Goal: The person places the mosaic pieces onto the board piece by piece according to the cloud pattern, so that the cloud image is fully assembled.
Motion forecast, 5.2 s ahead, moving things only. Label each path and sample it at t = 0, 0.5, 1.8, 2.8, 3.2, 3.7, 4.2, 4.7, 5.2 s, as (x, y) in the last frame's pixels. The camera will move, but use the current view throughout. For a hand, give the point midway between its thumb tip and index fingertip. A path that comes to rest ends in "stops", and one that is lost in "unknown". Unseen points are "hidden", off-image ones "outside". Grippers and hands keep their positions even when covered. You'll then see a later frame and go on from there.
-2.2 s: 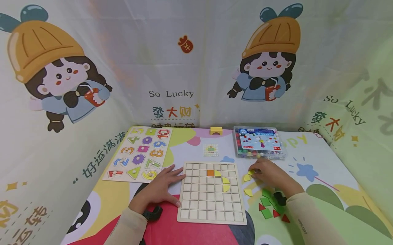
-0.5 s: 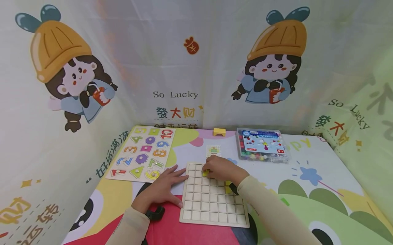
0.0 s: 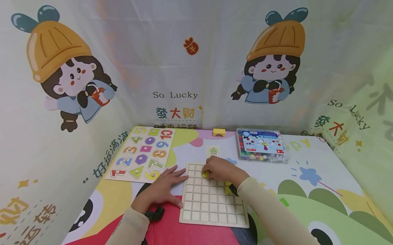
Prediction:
yellow quarter-circle mosaic piece: (249, 180) (249, 180) (249, 180) (249, 181) (249, 181) (249, 182) (243, 178) (213, 178) (198, 180)
right hand: (204, 178) (204, 179) (246, 176) (249, 184) (249, 185) (250, 187) (243, 182) (214, 182) (197, 184)

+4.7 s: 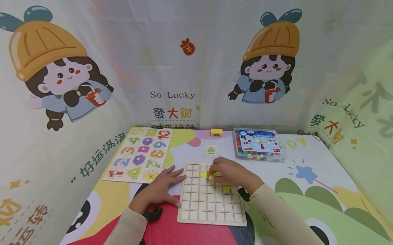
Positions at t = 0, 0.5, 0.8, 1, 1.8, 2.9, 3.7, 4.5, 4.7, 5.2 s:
yellow quarter-circle mosaic piece: (211, 177) (196, 179) stops
right hand: (211, 181) (194, 183) (194, 184) (194, 185) (193, 185) (200, 184) (239, 184) (249, 198) stops

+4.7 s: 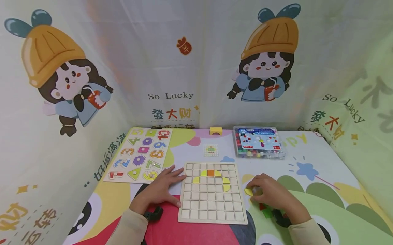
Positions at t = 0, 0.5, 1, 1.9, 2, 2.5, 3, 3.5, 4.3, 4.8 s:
yellow quarter-circle mosaic piece: (249, 192) (248, 192) (250, 191) (238, 186) (234, 185) (212, 183) (197, 185) stops
right hand: (248, 198) (248, 197) (249, 196) (239, 190) (234, 189) (212, 188) (196, 190) (194, 191) (194, 192) (198, 192)

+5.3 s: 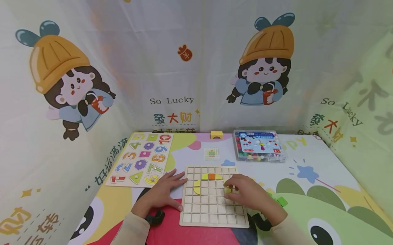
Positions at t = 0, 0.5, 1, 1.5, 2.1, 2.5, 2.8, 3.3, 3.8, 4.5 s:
right hand: (225, 194) (253, 192) (269, 195) (275, 193) (268, 197) (268, 198) (267, 198) (267, 198) (272, 196) (269, 195)

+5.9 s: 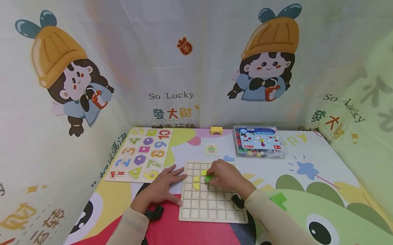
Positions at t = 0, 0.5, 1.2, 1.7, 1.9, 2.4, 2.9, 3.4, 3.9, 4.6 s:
right hand: (208, 181) (204, 182) (203, 182) (215, 178) (235, 180) (280, 190) (285, 196) (282, 201) (282, 201) (285, 199)

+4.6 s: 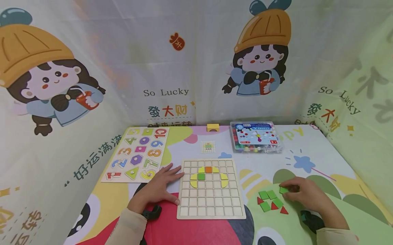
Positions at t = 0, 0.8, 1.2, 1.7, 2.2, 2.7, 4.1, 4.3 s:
green square mosaic piece: (284, 190) (238, 174) (215, 173) (209, 176) stops
right hand: (283, 194) (237, 176) (213, 178) (206, 180) (206, 181) (206, 181) (274, 186) (275, 192)

